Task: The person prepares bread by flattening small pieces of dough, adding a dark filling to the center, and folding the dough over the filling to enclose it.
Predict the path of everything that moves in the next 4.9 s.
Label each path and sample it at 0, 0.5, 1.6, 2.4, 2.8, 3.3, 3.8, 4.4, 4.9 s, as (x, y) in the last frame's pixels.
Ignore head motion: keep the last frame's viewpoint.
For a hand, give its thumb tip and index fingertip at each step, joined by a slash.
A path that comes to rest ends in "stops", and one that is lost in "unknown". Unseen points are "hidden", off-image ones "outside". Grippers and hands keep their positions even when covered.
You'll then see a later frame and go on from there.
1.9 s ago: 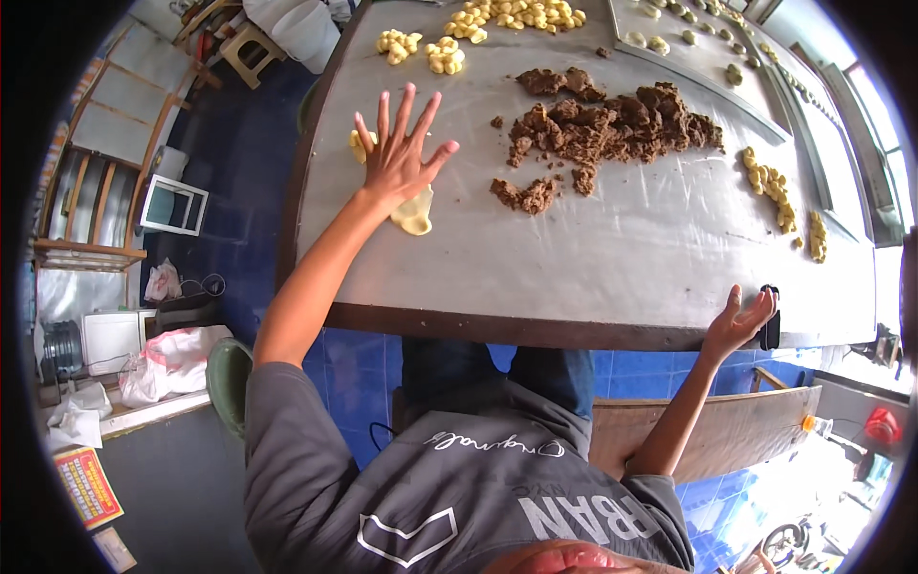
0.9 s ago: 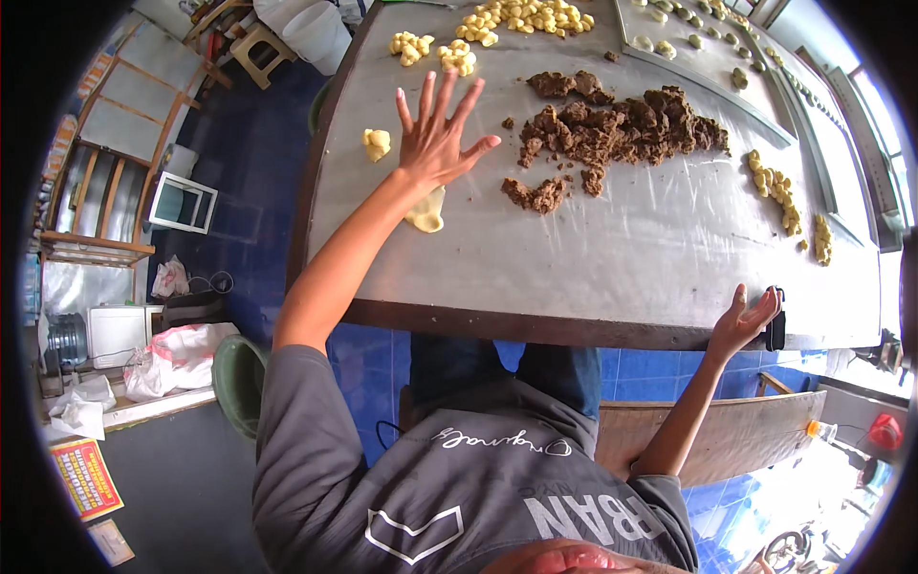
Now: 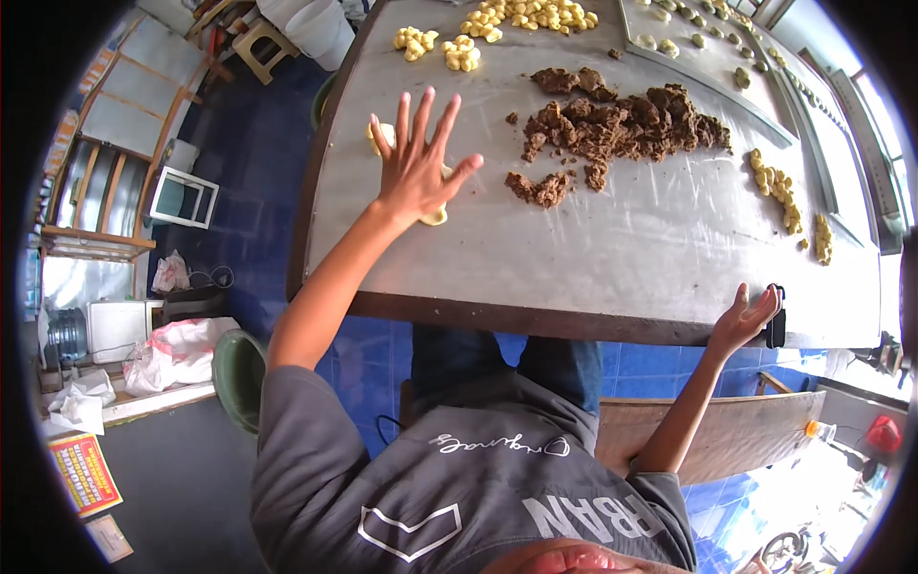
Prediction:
left hand: (484, 168)/(466, 109) (493, 156)/(474, 96) (462, 161)/(439, 105) (467, 178)/(445, 118) (450, 111)/(418, 59) unknown
right hand: (744, 281)/(769, 282) (744, 282)/(768, 283) (725, 269)/(748, 265) (729, 267)/(752, 262) (752, 283)/(769, 282) stops

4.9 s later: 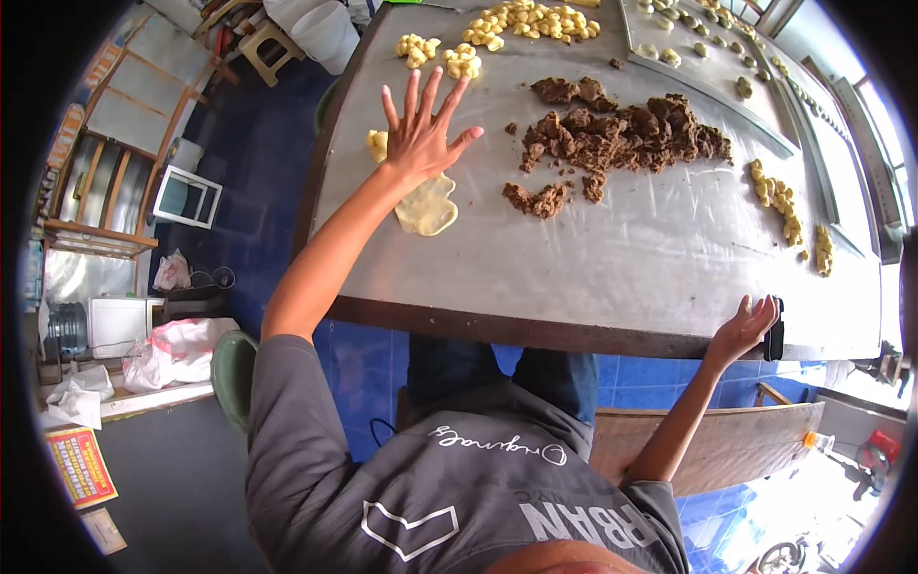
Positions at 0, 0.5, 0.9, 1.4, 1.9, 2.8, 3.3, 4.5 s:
flat piece of pale dough: (426, 205) (438, 213) (439, 215) (440, 220) (439, 217) (445, 223) (442, 212) (431, 199)
left hand: (483, 134)/(469, 80) (477, 179)/(474, 129) (481, 178)/(479, 132) (491, 175)/(479, 118) (493, 181)/(474, 118) (505, 168)/(478, 103) (471, 171)/(439, 110) (526, 206)/(517, 150)

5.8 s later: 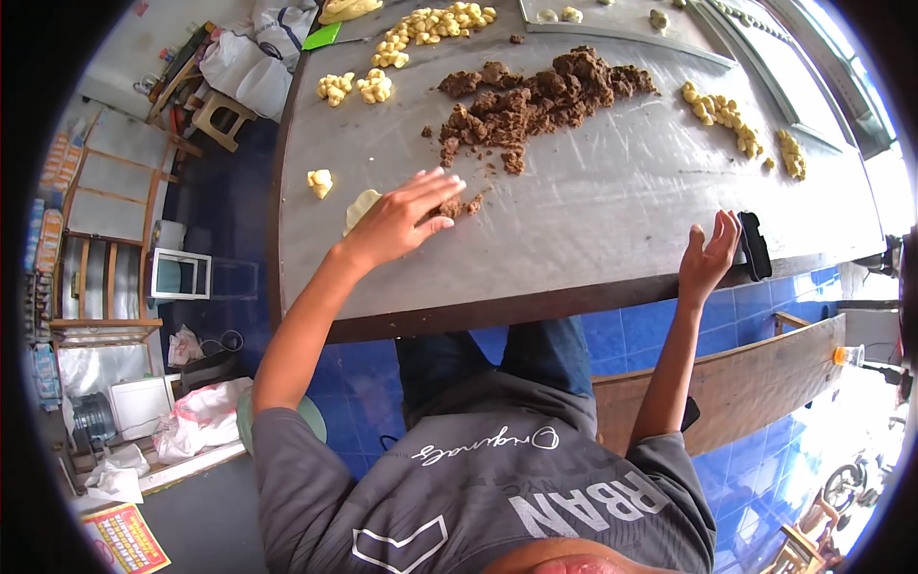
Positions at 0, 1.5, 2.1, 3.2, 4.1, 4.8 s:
lump of dark brown filling: (455, 207) hidden (454, 199) (442, 188) hidden hidden
left hand: (451, 224)/(462, 192) (467, 223)/(480, 212) (452, 215)/(456, 185) (449, 189)/(442, 156) (441, 205)/(454, 193) (417, 204)/(427, 184)

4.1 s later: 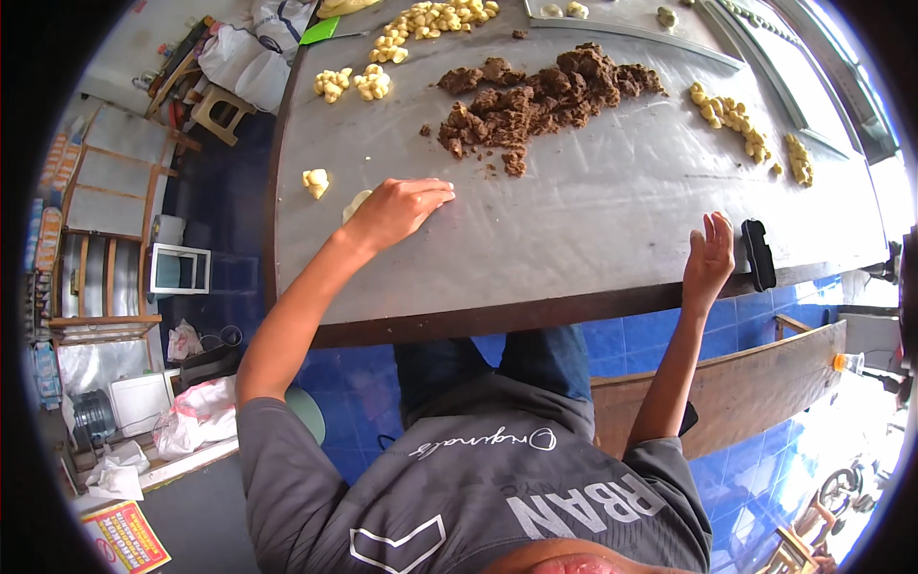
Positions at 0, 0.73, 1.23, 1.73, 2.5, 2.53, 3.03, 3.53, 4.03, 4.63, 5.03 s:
lump of dark brown filling: hidden hidden hidden hidden (423, 160) (423, 162) (425, 170) (427, 179) (430, 189) (441, 191) (441, 195)
left hand: (439, 207)/(453, 195) (415, 205)/(426, 184) (406, 207)/(418, 180) (426, 132)/(433, 115) (434, 170)/(426, 141) (437, 169)/(426, 139) (440, 178)/(449, 165) (450, 206)/(466, 176) (446, 197)/(458, 177) (455, 201)/(461, 177) (443, 199)/(456, 170)

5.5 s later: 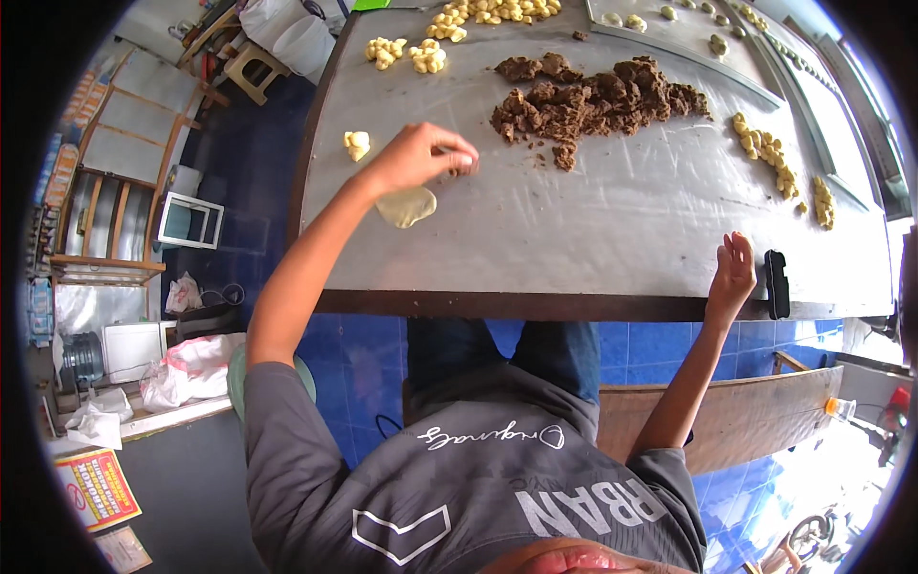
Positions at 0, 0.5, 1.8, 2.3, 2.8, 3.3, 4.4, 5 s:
lump of dark brown filling: (459, 162) (461, 156) (476, 168) (492, 176) (484, 200) (473, 189) (463, 169) (469, 176)
left hand: (467, 154)/(471, 151) (466, 171)/(479, 142) (484, 187)/(486, 140) (490, 191)/(498, 170) (491, 198)/(503, 191) (471, 176)/(493, 178) (459, 156)/(479, 149) (459, 154)/(486, 157)
right hand: (722, 248)/(733, 232) (720, 249)/(731, 233) (718, 248)/(729, 232) (552, 200)/(558, 164) (499, 208)/(488, 196) (535, 165)/(527, 159) (562, 162)/(556, 159) (476, 197)/(475, 168)

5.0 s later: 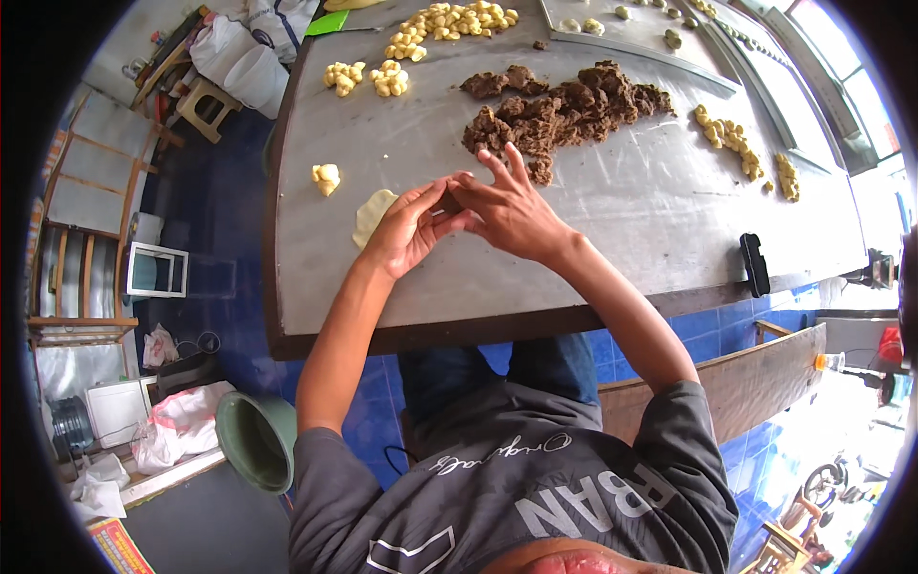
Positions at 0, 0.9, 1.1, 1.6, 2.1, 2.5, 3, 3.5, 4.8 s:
left hand: (437, 180)/(463, 180) (444, 181)/(467, 179) (433, 176)/(466, 179) (459, 199)/(462, 178) (459, 237)/(469, 213) (448, 241)/(469, 209) (449, 223)/(464, 199) (449, 228)/(460, 196) (443, 222)/(458, 191)
right hand: (458, 223)/(453, 192) (519, 176)/(514, 173) (468, 198)/(461, 188) (496, 167)/(509, 124) (510, 163)/(516, 124) (512, 166)/(514, 126) (510, 169)/(512, 128) (509, 173)/(511, 126) (503, 180)/(503, 133)

